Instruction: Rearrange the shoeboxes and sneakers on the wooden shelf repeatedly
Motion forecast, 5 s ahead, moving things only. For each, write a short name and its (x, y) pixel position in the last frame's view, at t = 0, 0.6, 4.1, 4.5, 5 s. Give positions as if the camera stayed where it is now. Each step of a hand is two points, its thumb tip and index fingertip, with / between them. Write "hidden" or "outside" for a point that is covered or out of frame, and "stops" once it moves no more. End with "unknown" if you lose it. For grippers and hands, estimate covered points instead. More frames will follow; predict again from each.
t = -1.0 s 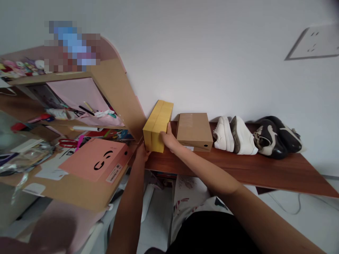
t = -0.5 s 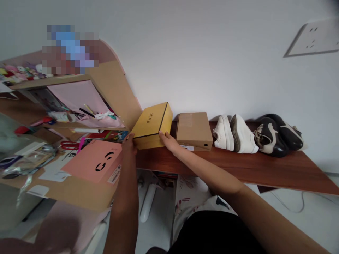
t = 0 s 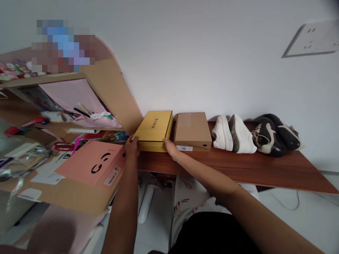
left hand: (138, 136)/(135, 135) (136, 137)/(130, 134) (179, 134)/(175, 132) (179, 135)/(176, 134) (189, 136)/(180, 128)

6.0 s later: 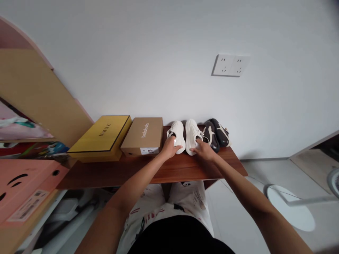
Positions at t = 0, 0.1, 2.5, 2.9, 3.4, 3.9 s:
black sneaker with cream stripe: (210, 136) (210, 136) (205, 133) (202, 135) (203, 135) (204, 137)
left hand: (181, 148)/(176, 144) (182, 149)/(179, 144) (213, 149)/(213, 144) (211, 149)/(212, 145) (204, 152)/(206, 142) (113, 157)/(114, 160)

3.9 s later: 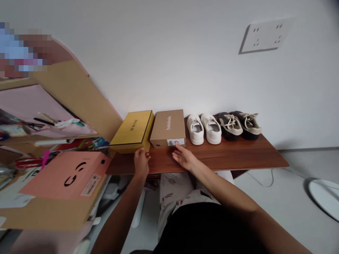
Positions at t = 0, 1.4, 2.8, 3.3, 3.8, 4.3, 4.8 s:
white sneaker: (195, 129) (195, 129) (202, 126) (199, 129) stops
black sneaker with cream stripe: (229, 126) (229, 126) (229, 126) (229, 126) (234, 117) (233, 120) (230, 124)
black sneaker with cream stripe: (248, 125) (248, 125) (248, 125) (251, 122) (254, 117) (250, 119) (246, 122)
left hand: (145, 147)/(146, 150) (139, 149)/(138, 146) (196, 135)/(197, 135) (229, 142)/(226, 131) (235, 121)/(233, 122) unknown
right hand: (176, 144)/(176, 147) (165, 141)/(163, 137) (225, 133)/(225, 135) (250, 135)/(255, 132) (265, 125)/(263, 128) (263, 127)/(266, 125) (174, 144)/(174, 143)

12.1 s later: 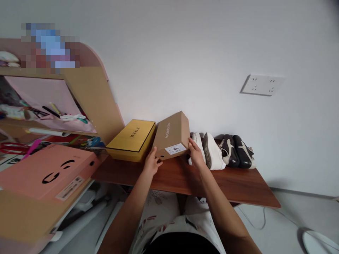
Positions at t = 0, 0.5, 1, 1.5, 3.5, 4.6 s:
brown cardboard shoebox: (172, 136) (169, 139) stops
white sneaker: (213, 152) (213, 152) (213, 152) (213, 152) (208, 148) (208, 149)

